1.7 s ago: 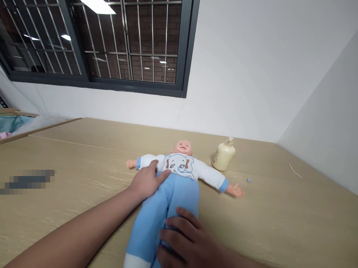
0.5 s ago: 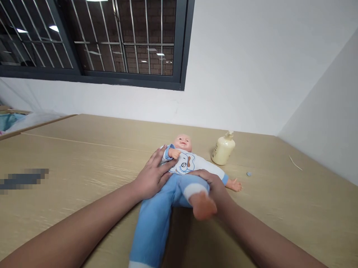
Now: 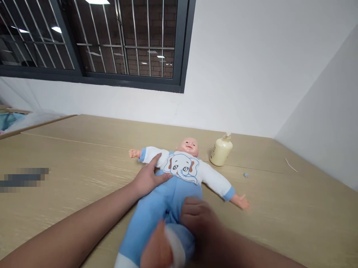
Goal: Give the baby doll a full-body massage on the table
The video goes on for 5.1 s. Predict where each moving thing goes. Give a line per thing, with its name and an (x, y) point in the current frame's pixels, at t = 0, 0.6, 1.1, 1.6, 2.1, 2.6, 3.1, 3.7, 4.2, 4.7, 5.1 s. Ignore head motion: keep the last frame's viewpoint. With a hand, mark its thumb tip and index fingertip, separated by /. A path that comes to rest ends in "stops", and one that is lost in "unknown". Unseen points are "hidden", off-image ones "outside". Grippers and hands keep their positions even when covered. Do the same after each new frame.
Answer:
left hand: (171, 175)/(160, 154) (173, 179)/(177, 163) (172, 178)/(167, 159) (171, 176)/(162, 156) (173, 178)/(177, 163) (172, 177)/(169, 159) (171, 175)/(163, 157) (174, 180)/(180, 167) (172, 176)/(163, 160) (171, 177)/(172, 162) (172, 178)/(177, 165)
right hand: (176, 243)/(187, 243) (194, 191)/(188, 177) (191, 201)/(182, 193) (166, 246)/(165, 248) (192, 192)/(187, 183) (193, 204)/(182, 188) (156, 266)/(150, 262) (185, 208)/(181, 193) outside (182, 261)/(178, 244) (187, 214)/(181, 206)

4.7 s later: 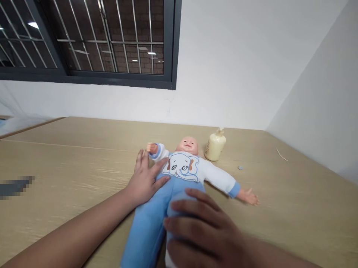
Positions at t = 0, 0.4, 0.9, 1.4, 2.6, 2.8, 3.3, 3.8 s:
left hand: (166, 176)/(167, 160) (167, 177)/(172, 163) (166, 174)/(151, 153) (166, 176)/(169, 158) (167, 176)/(161, 155) (168, 177)/(171, 162) (167, 174)/(155, 156) (165, 173)/(155, 157)
right hand: (176, 263)/(171, 245) (182, 212)/(176, 204) unknown

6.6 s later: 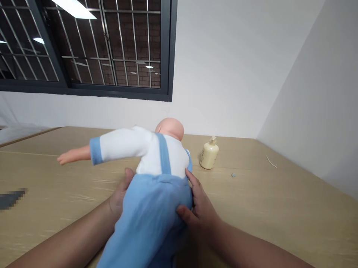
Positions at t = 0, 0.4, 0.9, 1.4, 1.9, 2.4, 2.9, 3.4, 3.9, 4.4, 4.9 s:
baby doll in blue overalls: (160, 182) (166, 183) (168, 185) (169, 187) (172, 192) (172, 188) stops
right hand: (177, 208)/(187, 170) (177, 204)/(187, 173) (176, 202)/(182, 176) (177, 203)/(181, 180) (178, 199)/(177, 198) (176, 184)/(179, 190) (176, 177)/(181, 185) (176, 179)/(174, 172) (176, 180)/(173, 172) (177, 180)/(176, 172) (178, 175)/(177, 170)

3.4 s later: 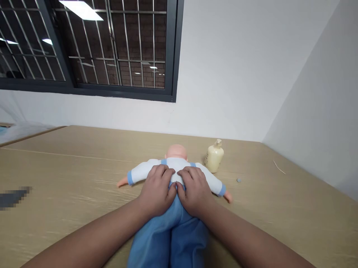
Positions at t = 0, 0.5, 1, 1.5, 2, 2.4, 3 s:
left hand: (174, 182)/(176, 175) (174, 184)/(177, 177) (177, 185)/(177, 176) (173, 179)/(174, 174) (173, 181)/(175, 170) (173, 180)/(176, 170) (175, 178)/(175, 165)
right hand: (180, 183)/(177, 175) (180, 184)/(177, 175) (181, 184)/(179, 175) (181, 178)/(180, 173) (182, 180)/(178, 170) (180, 178)/(178, 170) (178, 178)/(180, 165)

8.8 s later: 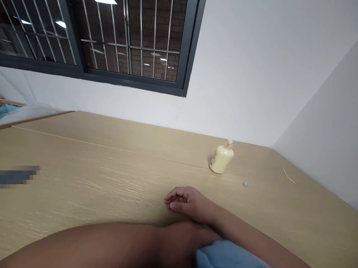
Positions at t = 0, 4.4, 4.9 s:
baby doll in blue overalls: (226, 256) (182, 181) (181, 190)
left hand: outside (178, 166)/(169, 174) (179, 176)/(161, 189)
right hand: (169, 208)/(166, 203) (196, 169)/(198, 180) (192, 178)/(204, 192)

